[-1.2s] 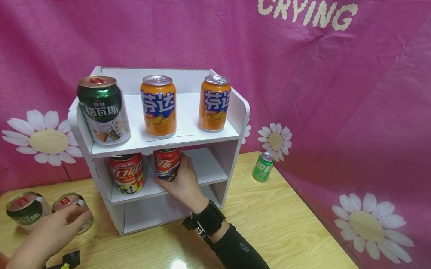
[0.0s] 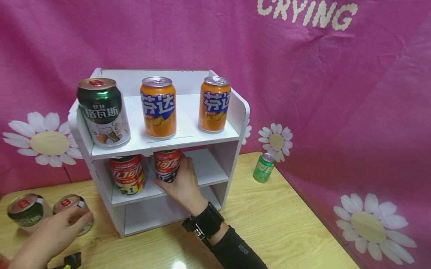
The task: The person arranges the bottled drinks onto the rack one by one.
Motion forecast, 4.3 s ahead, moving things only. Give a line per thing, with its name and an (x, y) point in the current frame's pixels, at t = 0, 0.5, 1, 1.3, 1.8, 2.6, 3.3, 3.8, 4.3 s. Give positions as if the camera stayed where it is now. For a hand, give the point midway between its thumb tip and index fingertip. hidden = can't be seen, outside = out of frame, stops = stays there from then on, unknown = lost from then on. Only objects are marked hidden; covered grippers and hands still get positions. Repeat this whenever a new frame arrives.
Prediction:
green and cream kvass can: (73, 211) (73, 211) (73, 211) (73, 211) (73, 211) (78, 215) (79, 216) (81, 226) (97, 234)
left hand: (101, 209) (101, 209) (100, 209) (101, 210) (101, 206) (92, 198) (93, 207) (99, 216) (115, 224)
right hand: (171, 165) (172, 165) (172, 166) (171, 166) (187, 182) (188, 225) stops

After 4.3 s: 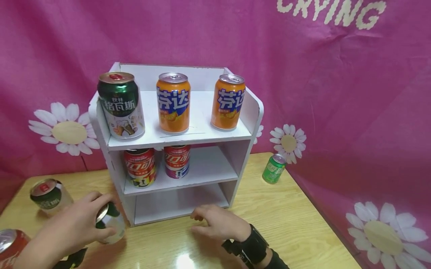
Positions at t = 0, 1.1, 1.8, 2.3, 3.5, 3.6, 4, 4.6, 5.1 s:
green and cream kvass can: (110, 222) (205, 183) (218, 169) (217, 163) (225, 160) (225, 160) (224, 158) (221, 157) (220, 157)
left hand: (127, 214) (215, 184) (228, 170) (228, 162) (235, 149) (234, 150) (231, 149) (229, 150) (227, 149)
right hand: (195, 221) (201, 235) stops

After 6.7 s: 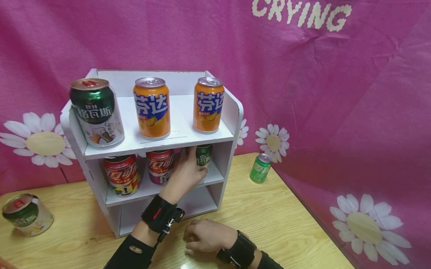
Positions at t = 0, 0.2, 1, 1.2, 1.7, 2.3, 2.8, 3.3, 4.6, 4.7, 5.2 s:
green Sprite can: (261, 169) (261, 169) (261, 169) (261, 169) (261, 169) (261, 169) (261, 169) (255, 170) (256, 171) (255, 173) (254, 178)
left hand: (206, 152) (204, 153) (204, 154) (204, 155) (201, 164) (157, 210) (104, 207) (86, 210) (91, 210) stops
right hand: (190, 238) (190, 238) (190, 237) (190, 237) (192, 236) (207, 223) (228, 201) (255, 160) (259, 157) (257, 159) (256, 167)

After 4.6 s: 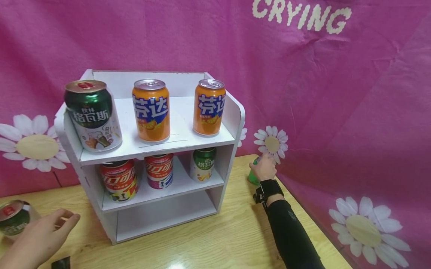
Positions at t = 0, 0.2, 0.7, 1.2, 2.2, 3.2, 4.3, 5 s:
green Sprite can: (255, 173) (255, 175) (254, 181) (247, 201) (188, 227) (176, 218) (161, 216) (159, 213)
right hand: (258, 159) (256, 161) (255, 169) (245, 189) (186, 220) (174, 210) (158, 204) (161, 210)

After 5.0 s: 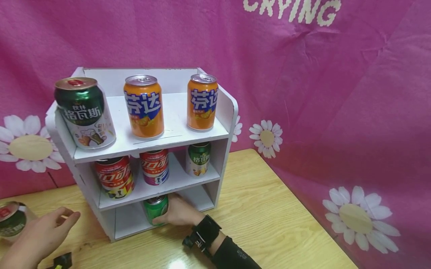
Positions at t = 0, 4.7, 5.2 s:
green Sprite can: (156, 209) (130, 216) (131, 216)
right hand: (159, 206) (140, 207) (141, 207)

